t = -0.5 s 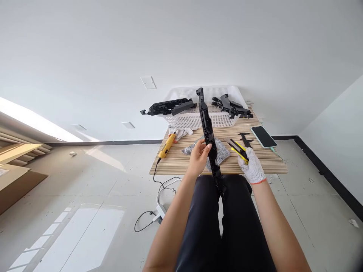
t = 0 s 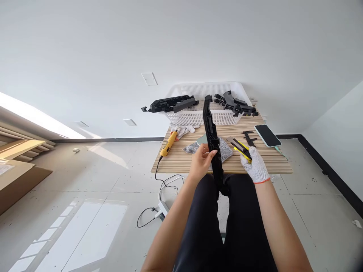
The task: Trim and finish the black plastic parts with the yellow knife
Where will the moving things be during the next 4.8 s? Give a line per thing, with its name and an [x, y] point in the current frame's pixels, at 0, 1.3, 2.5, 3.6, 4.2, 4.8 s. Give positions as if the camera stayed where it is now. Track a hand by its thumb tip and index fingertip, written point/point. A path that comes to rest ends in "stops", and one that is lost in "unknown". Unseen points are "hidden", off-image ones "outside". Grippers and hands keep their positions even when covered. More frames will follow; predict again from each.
long black plastic part: [214, 145] [236, 148] [218, 154] [222, 155] stops
yellow utility knife: [242, 151] [250, 148] [247, 151] [245, 151] [249, 172] [240, 172]
left hand: [216, 149]/[210, 151] [239, 155]/[235, 153] [226, 161]/[222, 158] [228, 159]/[223, 162] [228, 177]/[224, 171] [225, 177]/[225, 171]
right hand: [249, 144]/[238, 146] [260, 145]/[247, 152] [255, 146]/[243, 146] [254, 146]/[241, 146] [251, 177]/[250, 166] [242, 176]/[239, 166]

